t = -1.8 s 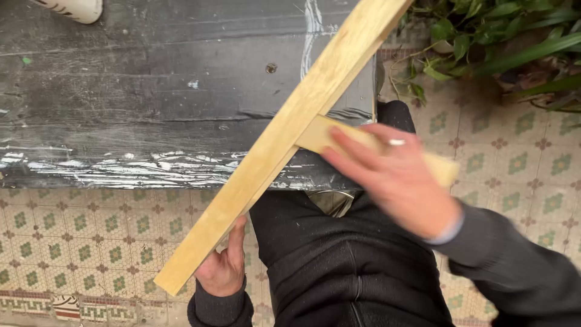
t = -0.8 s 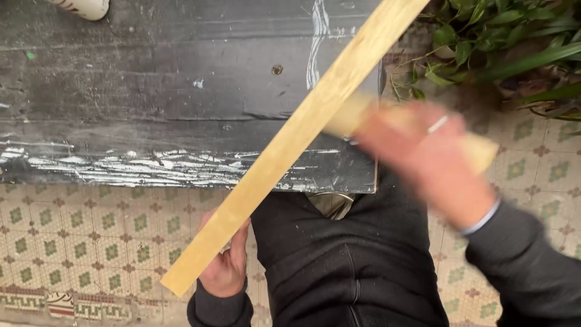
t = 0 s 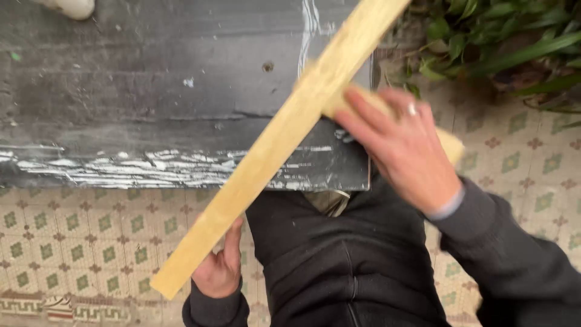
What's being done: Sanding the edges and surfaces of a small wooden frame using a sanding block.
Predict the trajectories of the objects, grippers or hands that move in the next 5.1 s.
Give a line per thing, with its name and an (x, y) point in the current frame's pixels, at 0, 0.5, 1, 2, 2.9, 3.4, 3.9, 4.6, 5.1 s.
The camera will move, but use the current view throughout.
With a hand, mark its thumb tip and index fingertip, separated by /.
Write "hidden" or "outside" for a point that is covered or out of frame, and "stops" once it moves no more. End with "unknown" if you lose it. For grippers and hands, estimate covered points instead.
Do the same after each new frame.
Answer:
rectangular wooden frame: (286, 134) (282, 140) (291, 132) (300, 140) (299, 124) hidden hidden (254, 110) (291, 128)
wooden sanding block: (381, 116) (392, 85) (417, 108) (417, 100) (416, 121) (401, 210) (428, 103) (456, 102) (371, 106)
left hand: (235, 217)/(220, 205) (238, 223)/(222, 213) (239, 221)/(227, 211) (243, 224)/(232, 210) (232, 232)/(214, 220) unknown
right hand: (365, 136)/(338, 110) (388, 104)/(347, 72) (397, 112)/(358, 85) (386, 101)/(342, 89) (386, 119)/(356, 94) (418, 245)/(386, 218) (421, 138)/(397, 106) (445, 125)/(436, 90) (385, 113)/(337, 89)

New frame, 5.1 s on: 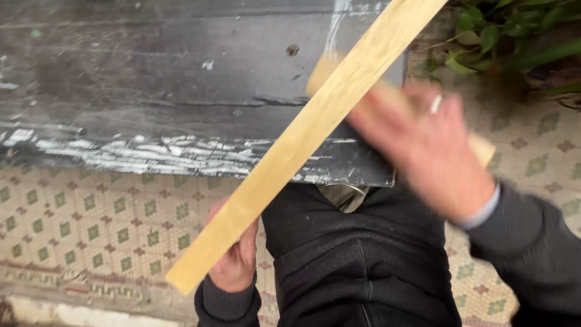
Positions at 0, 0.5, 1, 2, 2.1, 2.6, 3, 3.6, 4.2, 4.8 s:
rectangular wooden frame: (313, 127) (341, 131) (337, 129) (263, 83) (253, 76) (260, 71) (257, 74) (253, 71) (263, 92) (282, 117)
wooden sanding block: (401, 114) (458, 88) (449, 130) (462, 80) (410, 111) (470, 73) (445, 67) (410, 91) (360, 125) (380, 124)
left hand: (256, 209)/(246, 196) (259, 216)/(252, 199) (250, 214)/(244, 195) (225, 189)/(220, 179) (223, 186)/(218, 177) (222, 184)/(215, 175) (225, 184)/(220, 174) (223, 178)/(217, 167) (245, 163)/(237, 152) (259, 160)/(248, 148)
right hand: (415, 121)/(367, 92) (424, 119)/(384, 93) (414, 119)/(375, 96) (433, 111)/(402, 87) (422, 121)/(388, 100) (431, 99)/(409, 71) (422, 95)/(406, 63) (408, 109)/(377, 85) (369, 162)/(334, 134) (368, 156)/(341, 132)

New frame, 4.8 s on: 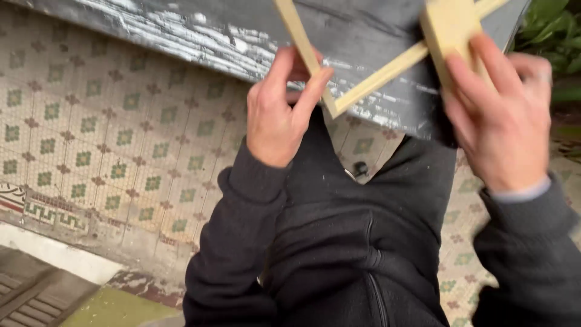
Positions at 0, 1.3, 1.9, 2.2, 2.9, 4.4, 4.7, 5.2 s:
rectangular wooden frame: (372, 32) (374, 48) (372, 39) (385, 10) (455, 77) (379, 61) (375, 70) (373, 69)
wooden sanding block: (468, 77) (371, 145) (373, 145) (532, 144) (514, 176) outside (443, 59) outside
left hand: (321, 80)/(309, 63) (328, 81)/(313, 63) (325, 79)/(309, 62) (334, 90)/(319, 74) (344, 133)/(328, 112) (370, 136)/(382, 94) (368, 136)/(372, 103) (366, 140)/(368, 107)
right hand: (430, 114)/(419, 76) (367, 154)/(361, 128) (373, 159)/(364, 128) (522, 171)/(533, 145) (523, 182)/(540, 152) (455, 26)/outside (411, 103)/(413, 44) (419, 45)/outside

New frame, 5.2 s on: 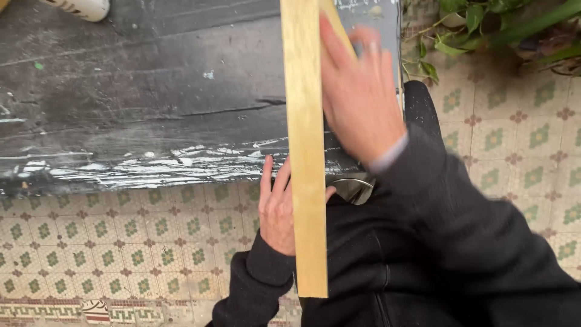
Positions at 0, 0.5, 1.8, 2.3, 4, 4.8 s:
rectangular wooden frame: (306, 136) (311, 130) (319, 131) (338, 128) hidden (290, 106)
wooden sanding block: (340, 41) (351, 149) (340, 87) (343, 104) (549, 177) (485, 174)
left hand: (329, 191)/(315, 168) (321, 197)/(321, 172) (317, 197)/(317, 166) (309, 199)/(314, 163) unknown
right hand: (328, 107)/(314, 75) (343, 171)/(320, 133) (335, 124)/(324, 93) (338, 136)/(317, 96) (572, 140)/(577, 77) (491, 180)/(505, 130)

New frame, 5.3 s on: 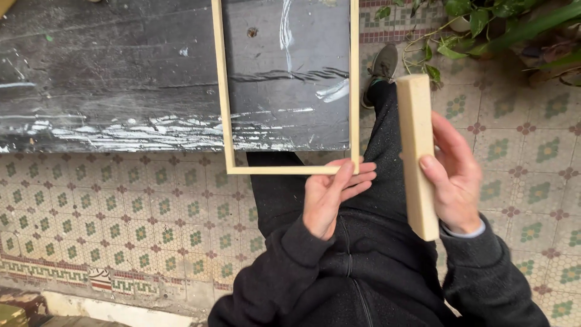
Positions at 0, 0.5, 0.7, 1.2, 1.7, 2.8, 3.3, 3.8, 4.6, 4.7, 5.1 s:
rectangular wooden frame: (288, 77) (291, 70) (284, 74) (290, 68) (299, 64) (287, 57) (285, 51) (282, 58) (284, 56) (284, 56) (284, 61)
wooden sanding block: (418, 156) (374, 129) (368, 129) (384, 138) (389, 127) (378, 132) (376, 153) (367, 92) (366, 108) (353, 61) (350, 71)
left hand: (346, 164)/(361, 159) (344, 156)/(355, 162) (339, 176)/(331, 170) (327, 156)/(332, 118) (347, 159)/(363, 106) (343, 155)/(348, 99) (344, 151)/(349, 95) stops
right hand: (421, 157)/(433, 113) (374, 130)/(386, 90) (368, 131)/(381, 90) (385, 136)/(398, 98) (392, 132)/(399, 95) (371, 114)/(385, 74) (370, 142)/(384, 102) (366, 113)/(381, 71) (360, 118)/(374, 80) (354, 78)/(368, 48) (353, 62)/(347, 45)

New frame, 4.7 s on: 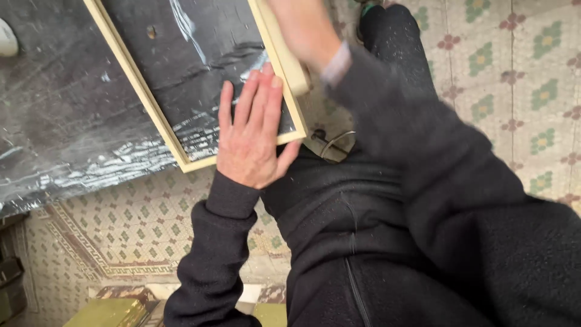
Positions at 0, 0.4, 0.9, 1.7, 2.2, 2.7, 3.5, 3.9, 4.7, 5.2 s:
rectangular wooden frame: (193, 59) (196, 65) (195, 59) (198, 56) (194, 63) (212, 82) (222, 99) (224, 93) (200, 68) (200, 59)
wooden sanding block: (277, 32) (282, 42) (290, 54) (286, 33) (311, 123) (310, 155) (302, 112) (294, 74) (287, 42) (302, 99)
left hand: (301, 137)/(274, 79) (304, 139)/(278, 82) (301, 142)/(276, 81) (302, 138)/(276, 80) (304, 138)/(277, 79) (304, 146)/(267, 84) (317, 148)/(271, 82) (318, 142)/(278, 81) (306, 137)/(274, 76) (305, 132)/(274, 72)
right hand: (287, 53)/(290, 6) (276, 35)/(271, 8) (287, 43)/(290, 29) (288, 70)/(291, 14) (308, 128)/(310, 69) (297, 137)/(310, 72) (290, 121)/(305, 57) (302, 104)/(314, 47) (287, 47)/(285, 0) (301, 103)/(298, 58)

